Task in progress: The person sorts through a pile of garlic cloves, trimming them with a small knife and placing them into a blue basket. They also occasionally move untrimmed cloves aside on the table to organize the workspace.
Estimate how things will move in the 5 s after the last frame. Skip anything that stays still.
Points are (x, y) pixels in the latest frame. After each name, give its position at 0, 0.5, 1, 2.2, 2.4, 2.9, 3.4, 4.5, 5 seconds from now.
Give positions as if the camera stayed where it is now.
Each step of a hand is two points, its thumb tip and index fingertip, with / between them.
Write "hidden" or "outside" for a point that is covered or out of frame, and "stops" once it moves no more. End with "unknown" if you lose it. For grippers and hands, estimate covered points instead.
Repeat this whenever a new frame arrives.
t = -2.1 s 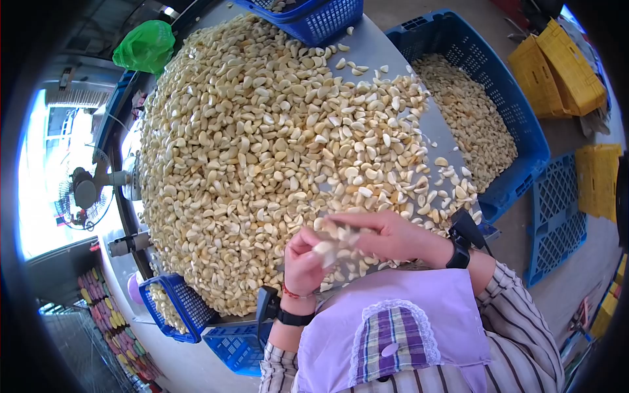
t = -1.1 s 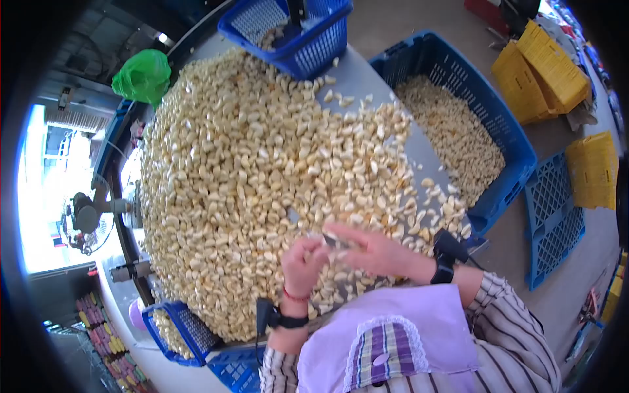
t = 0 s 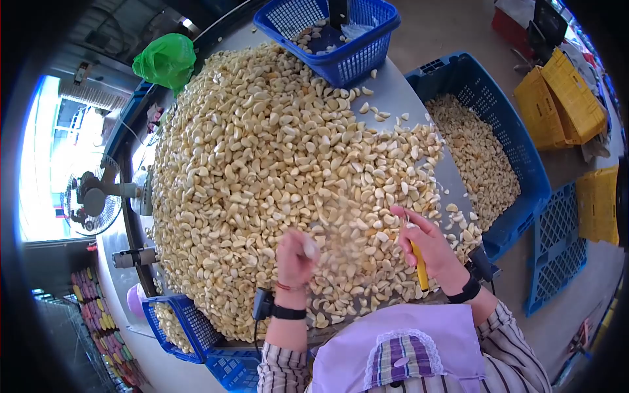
yellow utility knife: (417, 255) (415, 263) (386, 268) (385, 275) (406, 272) (411, 258) (397, 264) (415, 254) (414, 258)
handful of garlic cloves: (310, 249) (322, 252) (337, 256) (346, 285) (314, 245) (318, 216) (348, 260) (307, 229) (285, 195)
left hand: (285, 232)/(299, 243) (288, 203)/(280, 195) (345, 258)/(341, 246) (359, 286)/(345, 280) (306, 247)/(303, 253) (335, 209)/(333, 210) (368, 257)/(362, 260) (289, 222)/(302, 220) (292, 195)/(288, 193)
right hand: (407, 230)/(394, 214) (402, 242)/(388, 221) (373, 274)/(369, 231) (376, 284)/(358, 255) (387, 261)/(370, 238) (398, 248)/(385, 226) (385, 273)/(371, 237) (403, 235)/(395, 211) (402, 242)/(392, 216)

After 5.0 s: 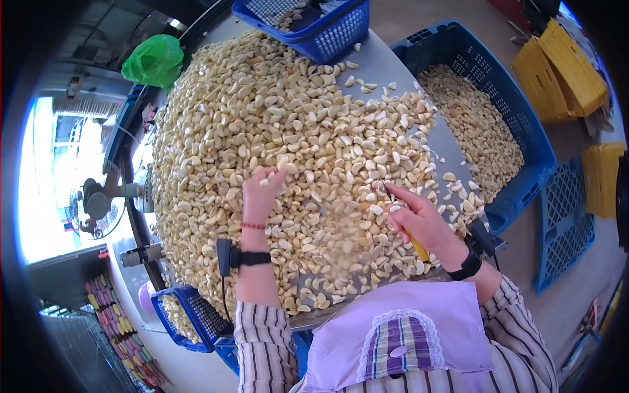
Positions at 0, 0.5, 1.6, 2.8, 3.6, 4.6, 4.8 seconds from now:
yellow utility knife: (408, 230) (404, 230) (381, 237) (393, 242) (362, 259) (380, 237) (383, 242)
handful of garlic cloves: (275, 175) (296, 212) (333, 239) (168, 302) hidden hidden hidden
left hand: (281, 174)/(278, 172) (276, 207)/(292, 209) (353, 233)/(348, 221) (172, 292)/(152, 290) (333, 260)/(326, 250) (324, 250)/(331, 249) (260, 206)/(250, 204)
right hand: (393, 212)/(382, 187) (388, 212)/(379, 188) (365, 246)/(359, 204) (374, 221)/(361, 199) (349, 273)/(333, 237) (363, 246)/(348, 218) (365, 239)/(352, 210)

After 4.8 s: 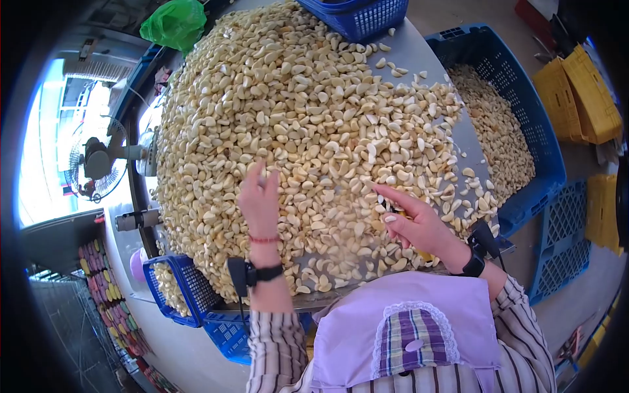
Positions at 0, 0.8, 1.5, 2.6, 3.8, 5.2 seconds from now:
yellow utility knife: (405, 226) (389, 232) (404, 235) (402, 192) (414, 193) (472, 211)
handful of garlic cloves: (342, 223) (324, 215) (300, 194) (342, 227) hidden hidden
left hand: (276, 174)/(264, 171) (328, 220)/(324, 207) (312, 188)/(299, 188) (336, 211)/(342, 183) (349, 229)/(347, 217) (392, 199)/(398, 190)
right hand: (387, 220)/(376, 189) (374, 244)/(368, 198) (383, 220)/(374, 195) (399, 201)/(411, 164) (406, 198)/(416, 160) (475, 181)/(458, 173)

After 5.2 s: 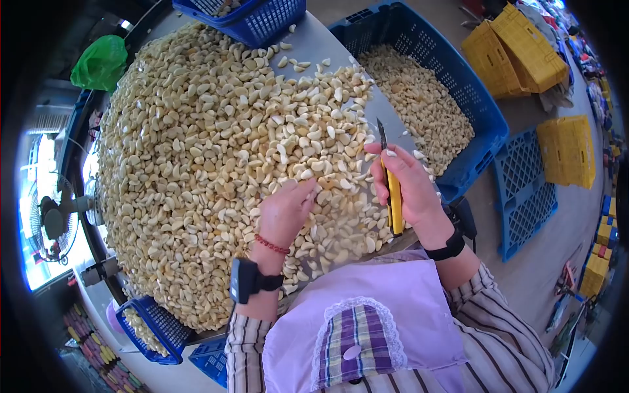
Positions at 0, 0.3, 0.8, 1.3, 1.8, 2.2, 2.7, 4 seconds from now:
yellow utility knife: (392, 185) (372, 186) (344, 225) (356, 217) (367, 221) (382, 201) (393, 193) hidden
handful of garlic cloves: hidden (295, 201) (281, 234) (130, 330) hidden hidden hidden hidden
left hand: (310, 194)/(314, 183) (310, 196)/(311, 194) (305, 235)/(293, 236) (124, 327)/(120, 331) (256, 212)/(252, 209) (277, 189)/(277, 185) (262, 202)/(267, 196) (328, 215)/(332, 198)
right hand: (385, 154)/(368, 150) (359, 191)/(348, 170) (334, 237)/(311, 202) (337, 203)/(322, 177) (345, 205)/(332, 179) (367, 171)/(353, 150) (381, 162)/(367, 143) (405, 170)/(397, 150)

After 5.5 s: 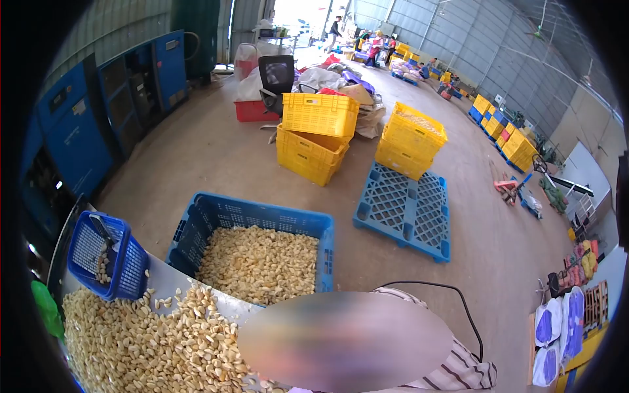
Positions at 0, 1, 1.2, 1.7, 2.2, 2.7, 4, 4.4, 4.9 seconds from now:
yellow utility knife: hidden (262, 291) (254, 336) (246, 364) (265, 341) (243, 373) (254, 364) (256, 356) (254, 358)
handful of garlic cloves: hidden hidden (223, 368) (229, 386) (216, 367) (223, 387) (208, 386) (189, 351) (153, 371)
left hand: outside/(176, 392) (220, 375)/(210, 370) (222, 373)/(219, 372) (226, 389)/(224, 384) (220, 362)/(214, 363) (227, 380)/(225, 381) (201, 387)/(203, 383) (194, 347)/(193, 346) (150, 361)/(151, 357)
right hand: (281, 375)/(261, 378) (255, 300)/(250, 283) (238, 344)/(233, 331) (235, 373)/(224, 364) (238, 325)/(232, 320) (240, 385)/(218, 368) (233, 365)/(219, 356) (232, 349)/(221, 339) (231, 350)/(222, 342)

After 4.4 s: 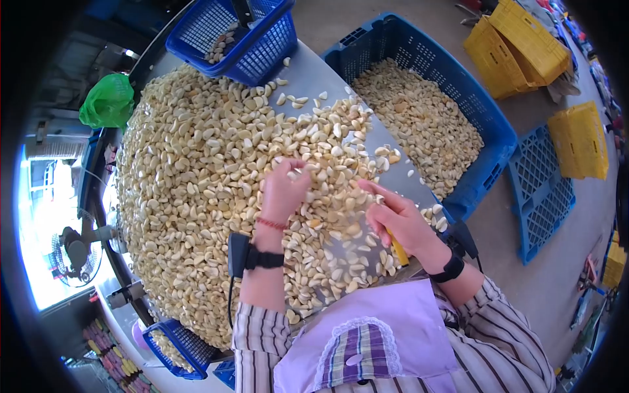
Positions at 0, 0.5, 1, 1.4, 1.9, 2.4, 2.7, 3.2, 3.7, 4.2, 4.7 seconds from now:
yellow utility knife: (392, 236) (386, 235) (383, 231) (361, 228) (328, 258) (354, 258) (353, 244) (350, 266) (317, 271) (342, 258) (352, 251)
handful of garlic cloves: (293, 174) (223, 181) (233, 182) (242, 182) (283, 250) (200, 296) (162, 350) hidden hidden hidden hidden
peeled garlic clove: hidden hidden hidden hidden hidden hidden hidden (234, 242) (291, 278) hidden hidden
left hand: (304, 173)/(304, 170) (227, 167)/(233, 163) (244, 161)/(238, 158) (248, 181)/(250, 176) (299, 252)/(291, 246) (197, 311)/(198, 297) (158, 347)/(150, 350) (239, 245)/(231, 242) (285, 280)/(279, 274) (242, 206)/(233, 200) (250, 213)/(241, 206)
right hand: (370, 209)/(359, 185) (366, 208)/(355, 188) (364, 203)/(353, 188) (339, 226)/(335, 197) (311, 273)/(296, 223) (329, 235)/(316, 209) (333, 216)/(321, 196) (321, 247)/(312, 225) (300, 280)/(284, 253) (315, 242)/(304, 223) (322, 232)/(312, 214)

